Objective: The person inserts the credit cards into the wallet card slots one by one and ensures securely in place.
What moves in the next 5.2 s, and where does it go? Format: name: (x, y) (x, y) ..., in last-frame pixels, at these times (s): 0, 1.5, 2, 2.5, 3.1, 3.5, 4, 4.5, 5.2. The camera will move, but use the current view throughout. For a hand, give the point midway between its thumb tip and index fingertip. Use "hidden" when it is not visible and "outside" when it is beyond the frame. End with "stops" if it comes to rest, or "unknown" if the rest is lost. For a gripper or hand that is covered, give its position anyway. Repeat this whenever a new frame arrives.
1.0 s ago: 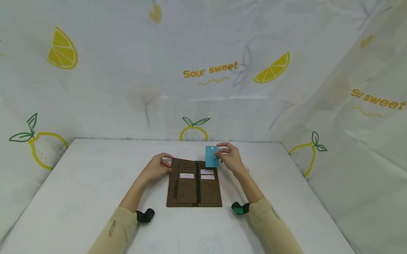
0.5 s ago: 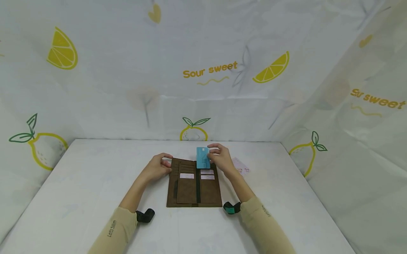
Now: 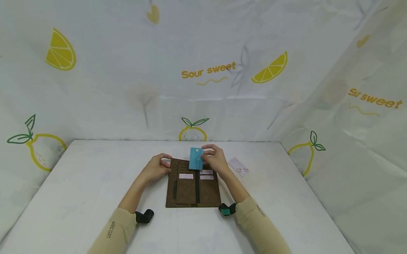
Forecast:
blue credit card: (196, 159) (186, 163) (186, 164) (186, 165) (186, 167) (186, 168) (186, 170) stops
right hand: (206, 152) (194, 156) (195, 158) (196, 161) (195, 166) (194, 168) stops

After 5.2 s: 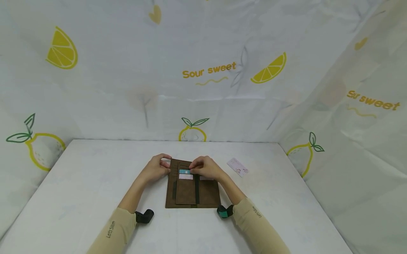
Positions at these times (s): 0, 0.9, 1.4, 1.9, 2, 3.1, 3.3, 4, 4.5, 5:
pale pink patterned card: (238, 167) (238, 167) (238, 167) (238, 167) (236, 165) (238, 166) (238, 166) (242, 165) (238, 164) (228, 162)
right hand: (194, 171) (219, 156) (239, 156) (241, 164) (240, 164) (242, 162) (243, 162) (249, 158) (243, 155) (234, 153)

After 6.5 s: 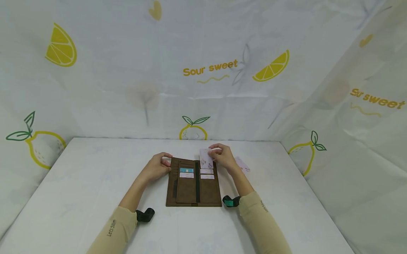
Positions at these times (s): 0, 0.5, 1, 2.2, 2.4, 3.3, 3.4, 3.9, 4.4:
pale pink patterned card: (206, 159) (207, 160) (207, 161) (207, 165) stops
right hand: (214, 151) (215, 154) (216, 157) (215, 165) (214, 166) (214, 166) (214, 165) (222, 160) (241, 157)

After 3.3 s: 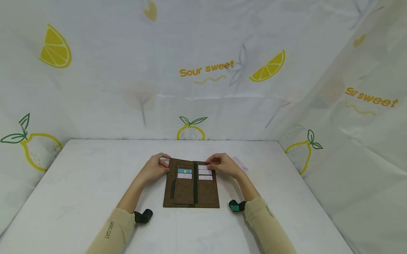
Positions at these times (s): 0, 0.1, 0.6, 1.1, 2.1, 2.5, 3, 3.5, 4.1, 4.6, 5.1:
pale pink patterned card: (240, 164) (240, 164) (240, 164) (240, 164) (237, 164) (225, 161) (207, 158) (199, 156) (189, 157) (185, 157) (184, 157)
right hand: (212, 166) (212, 165) (220, 159) (239, 157) (240, 157) (230, 154) (214, 150) (205, 149) (198, 149) (193, 149) (190, 149)

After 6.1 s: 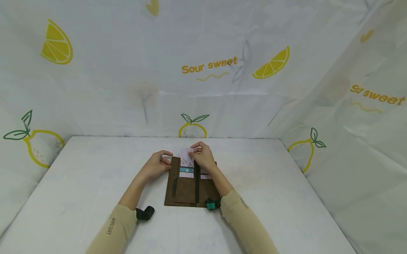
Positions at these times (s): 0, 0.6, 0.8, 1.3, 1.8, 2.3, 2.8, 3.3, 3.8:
right hand: (194, 151) (194, 152) (195, 152) (197, 157) (197, 159) (196, 164) stops

